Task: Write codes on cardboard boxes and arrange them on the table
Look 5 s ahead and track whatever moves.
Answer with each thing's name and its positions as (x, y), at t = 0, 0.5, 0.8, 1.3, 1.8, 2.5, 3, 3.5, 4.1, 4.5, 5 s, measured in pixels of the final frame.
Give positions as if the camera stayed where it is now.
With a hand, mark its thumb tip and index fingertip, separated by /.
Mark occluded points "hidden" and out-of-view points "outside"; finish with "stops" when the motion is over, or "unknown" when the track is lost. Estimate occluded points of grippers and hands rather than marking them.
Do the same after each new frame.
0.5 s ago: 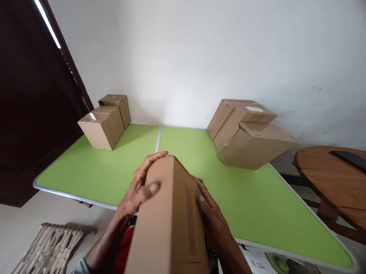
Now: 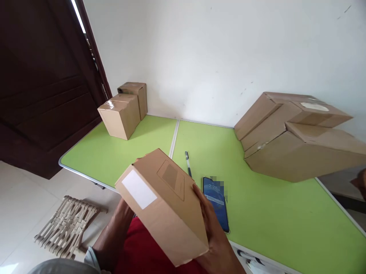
flat cardboard box with round hole and white label: (164, 204) (190, 190) (189, 195) (186, 201) (176, 220) (175, 232) (175, 232) (174, 234) (172, 235) (180, 234) (177, 224)
right hand: (179, 231)/(194, 185) (193, 217)/(199, 195) (202, 213)/(198, 195) (208, 213)/(198, 207) (208, 206)/(186, 200) (201, 220)/(202, 200) (197, 218)/(202, 201) (198, 212)/(197, 202) (173, 196)/(175, 190) (199, 196)/(207, 186) (200, 205)/(222, 210)

